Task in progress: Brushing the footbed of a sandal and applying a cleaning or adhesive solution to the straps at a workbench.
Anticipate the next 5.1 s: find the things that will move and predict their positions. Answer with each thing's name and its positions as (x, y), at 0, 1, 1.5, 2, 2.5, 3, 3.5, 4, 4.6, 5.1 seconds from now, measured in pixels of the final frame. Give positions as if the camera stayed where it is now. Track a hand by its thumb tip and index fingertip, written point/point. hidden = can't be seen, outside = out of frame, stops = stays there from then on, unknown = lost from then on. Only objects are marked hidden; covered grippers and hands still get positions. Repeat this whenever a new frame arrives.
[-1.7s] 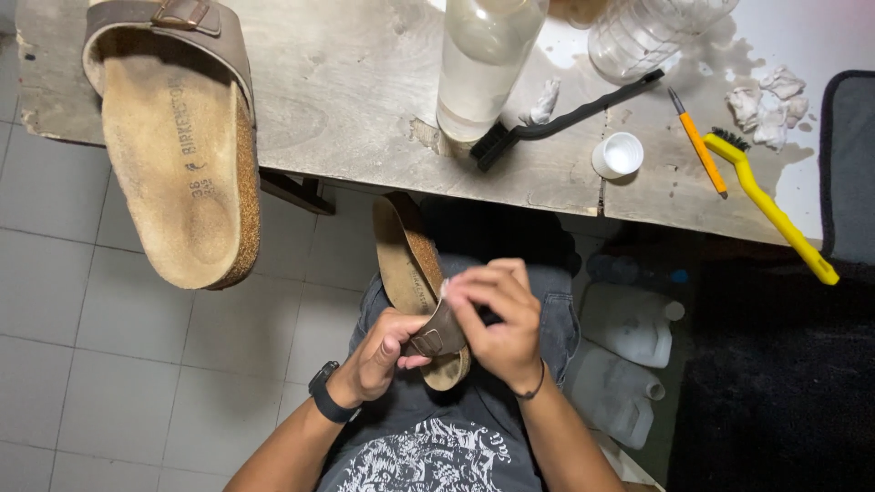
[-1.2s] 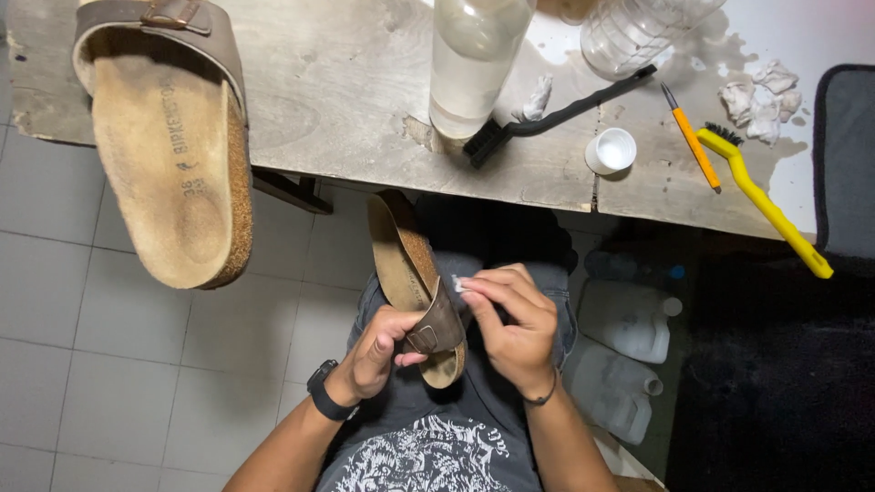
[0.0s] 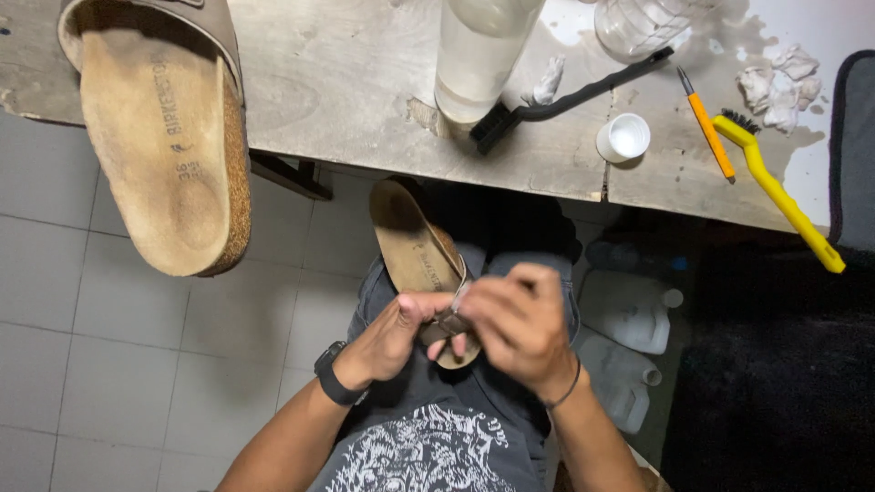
small white cotton wad: (461, 295) (464, 296) (478, 310) (476, 312) (512, 278) (473, 314) (482, 309) (480, 310) (459, 271) (459, 296)
left hand: (407, 297)/(458, 349) (381, 282)/(477, 325) (387, 300)/(474, 324) (396, 298)/(482, 305) (402, 310)/(478, 315) (410, 333)/(466, 344) (414, 345)/(469, 347) (414, 344)/(461, 352) (423, 338)/(451, 360) (417, 281)/(484, 330)
right hand: (465, 302)/(464, 299) (477, 305)/(472, 301) (482, 319)/(484, 311) (484, 322)/(476, 316) (506, 292)/(501, 292) (475, 316)/(472, 316) (482, 311)/(480, 312) (479, 313)/(478, 315) (474, 263)/(471, 268) (461, 310)/(460, 309)

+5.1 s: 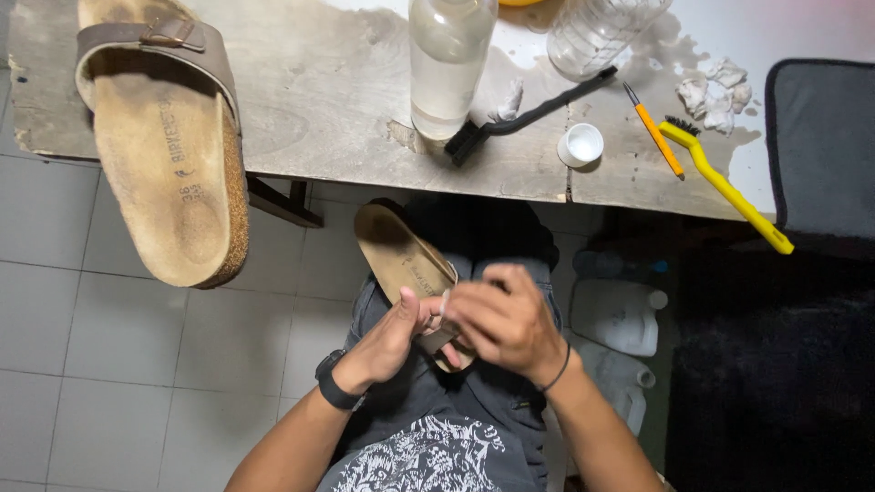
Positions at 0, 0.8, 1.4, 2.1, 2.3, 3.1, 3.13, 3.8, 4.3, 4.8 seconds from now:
brown buckled cork sandal: (414, 284) (415, 280) (416, 283) (418, 284) (412, 284) (421, 278) (422, 278) (414, 281) (415, 282) (443, 305)
small white cotton wad: (446, 299) (461, 299) (455, 313) (487, 269) (461, 309) (470, 290) (470, 288) (460, 287) (479, 323) (513, 329)
left hand: (405, 286)/(472, 332) (400, 271)/(478, 310) (405, 278)/(478, 300) (400, 287)/(476, 308) (394, 286)/(472, 301) (364, 252)/(466, 241) (367, 254)/(467, 242) (347, 267)/(461, 247) (385, 270)/(461, 257) (455, 388)/(455, 321)
right hand: (448, 312)/(447, 311) (470, 307)/(468, 306) (463, 322)/(460, 316) (485, 280)/(482, 283) (468, 310)/(466, 313) (470, 299)/(469, 293) (470, 296)/(469, 291) (459, 298)/(459, 295) (482, 329)/(479, 327) (529, 332)/(512, 323)

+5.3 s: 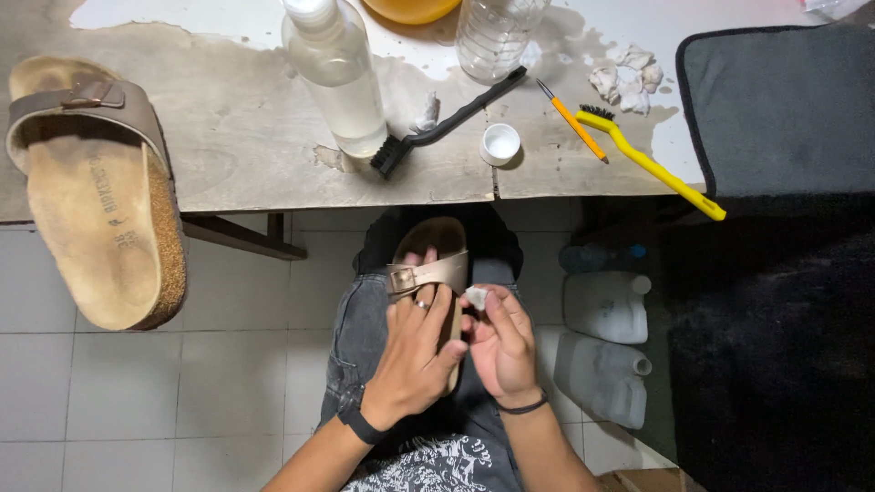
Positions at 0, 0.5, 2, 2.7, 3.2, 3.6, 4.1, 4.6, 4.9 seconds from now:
brown buckled cork sandal: (429, 303) (427, 336) (432, 337) (415, 338) (416, 334) (414, 337) (417, 339) (431, 339) (435, 341)
small white cotton wad: (476, 297) (478, 311) (525, 289) (432, 341) (438, 329) (439, 331) (435, 346) (462, 321) (452, 332)
left hand: (455, 344)/(456, 279) (387, 364)/(458, 307) (383, 356)/(460, 300) (344, 279)/(441, 270) (347, 266)/(437, 266) (350, 275)/(442, 273) (357, 286)/(442, 278) (412, 351)/(445, 333) (440, 381)/(442, 344)
right hand: (493, 298)/(479, 295) (479, 318)/(480, 317) (527, 297)/(523, 298) (443, 343)/(440, 339) (436, 345)/(434, 340) (448, 341)/(442, 334) (451, 359)/(443, 346) (471, 328)/(465, 323) (464, 337)/(463, 334)

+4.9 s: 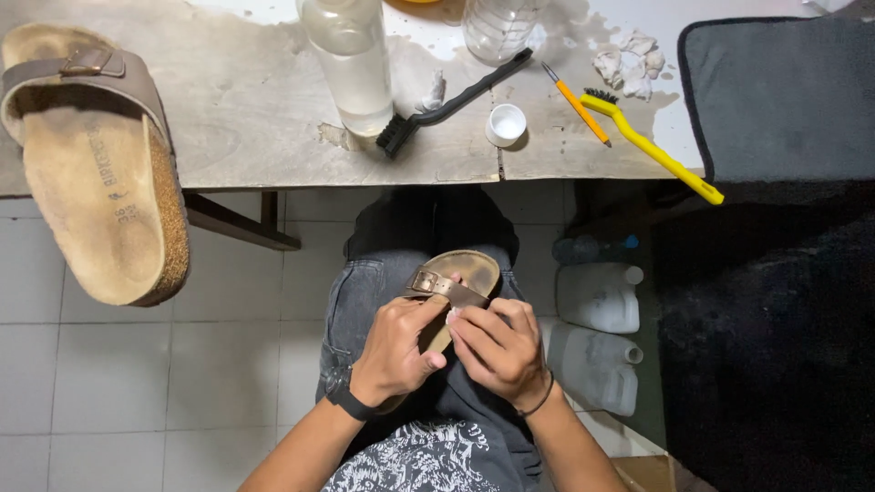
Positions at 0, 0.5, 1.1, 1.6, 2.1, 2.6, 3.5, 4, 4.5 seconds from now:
brown buckled cork sandal: (435, 325) (432, 320) (427, 327) (418, 328) (315, 275) (257, 135) (256, 182) stops
brown buckled cork sandal: (96, 163) (96, 163) (96, 163) (96, 163) (96, 163) (96, 163) (3, 186) (353, 438) (379, 407)
small white cotton wad: (453, 316) (452, 289) (452, 291) (434, 295) (450, 329) (360, 314) (419, 324) (410, 423) (404, 405)
left hand: (442, 362)/(442, 328) (432, 359)/(444, 287) (432, 373)/(444, 292) (416, 383)/(425, 294) outside/(272, 297) (51, 20)/(208, 101) outside (272, 435)/(355, 389) (319, 457)/(372, 421)
right hand: (464, 321)/(463, 318) (452, 298)/(451, 297) (454, 295)/(453, 297) (440, 302)/(437, 302) (456, 336)/(452, 339) (375, 327)/(367, 322) (431, 333)/(423, 331) (421, 425)/(412, 429) (419, 407)/(409, 413)

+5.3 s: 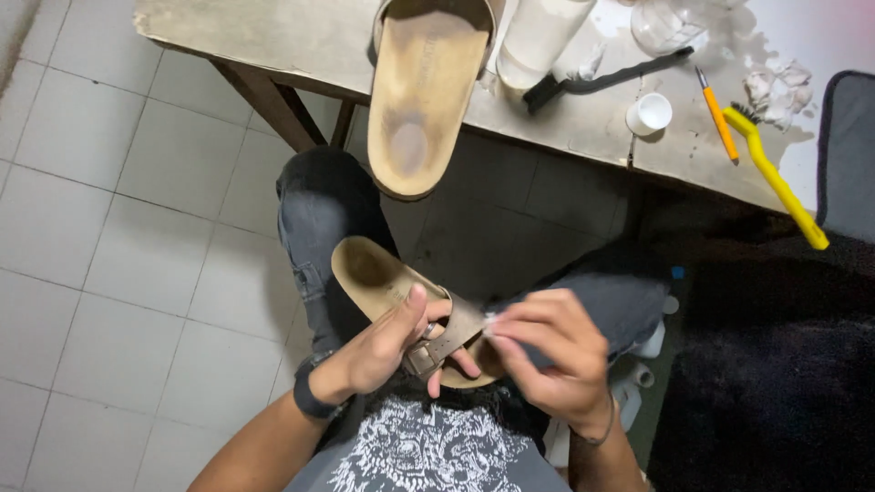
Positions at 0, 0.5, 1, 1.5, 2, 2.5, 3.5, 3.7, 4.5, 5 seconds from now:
brown buckled cork sandal: (417, 312) (414, 303) (423, 293) (427, 290) (432, 285) (445, 283) (451, 282) (468, 297) (468, 322) (464, 335)
small white cotton wad: (489, 324) (448, 326) (448, 330) (454, 322) (469, 319) (486, 307) (501, 305) (496, 316) (473, 333) (485, 335)
left hand: (421, 287)/(473, 342) (428, 286)/(453, 344) (444, 287)/(457, 336) (450, 283)/(460, 330) (449, 282)/(481, 318) (445, 282)/(495, 306) (461, 363)/(492, 336) (428, 341)/(483, 350) (460, 383)/(461, 362) (447, 380)/(453, 354)
right hand: (499, 329)/(499, 328) (456, 330)/(457, 332) (465, 334)/(461, 332) (469, 330)/(464, 325) (478, 324)/(481, 323) (490, 313)/(491, 314) (504, 306)/(504, 312) (500, 319)/(499, 323) (486, 334)/(483, 338) (491, 331)/(490, 339)

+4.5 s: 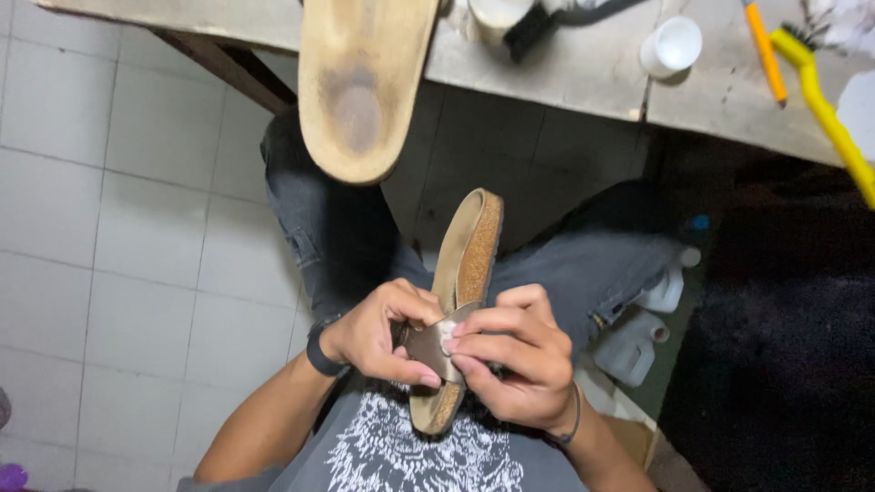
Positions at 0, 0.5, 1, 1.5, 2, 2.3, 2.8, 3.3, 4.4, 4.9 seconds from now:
brown buckled cork sandal: (457, 309) (453, 321) (447, 314) (446, 305) (448, 307) (446, 298) (450, 286) (425, 268) (424, 270) (417, 265)
small white cotton wad: (450, 336) (465, 336) (467, 315) (465, 300) (453, 332) (459, 302) (454, 310) (477, 286) (457, 283) (453, 289)
left hand: (440, 389)/(442, 363) (425, 386)/(435, 353) (421, 372)/(427, 347) (423, 366)/(426, 340) (433, 384)/(435, 345) (444, 380)/(444, 337) (462, 364)/(457, 330) (420, 273)/(484, 285) (425, 258)/(474, 244) (403, 247)/(454, 234)
right hand: (465, 337)/(462, 340) (471, 332)/(471, 340) (468, 335)/(466, 331) (466, 329)/(462, 327) (461, 342)/(457, 342) (463, 318)/(462, 323) (462, 309)/(460, 310) (469, 308)/(471, 306) (463, 300)/(462, 297) (461, 300)/(461, 293)

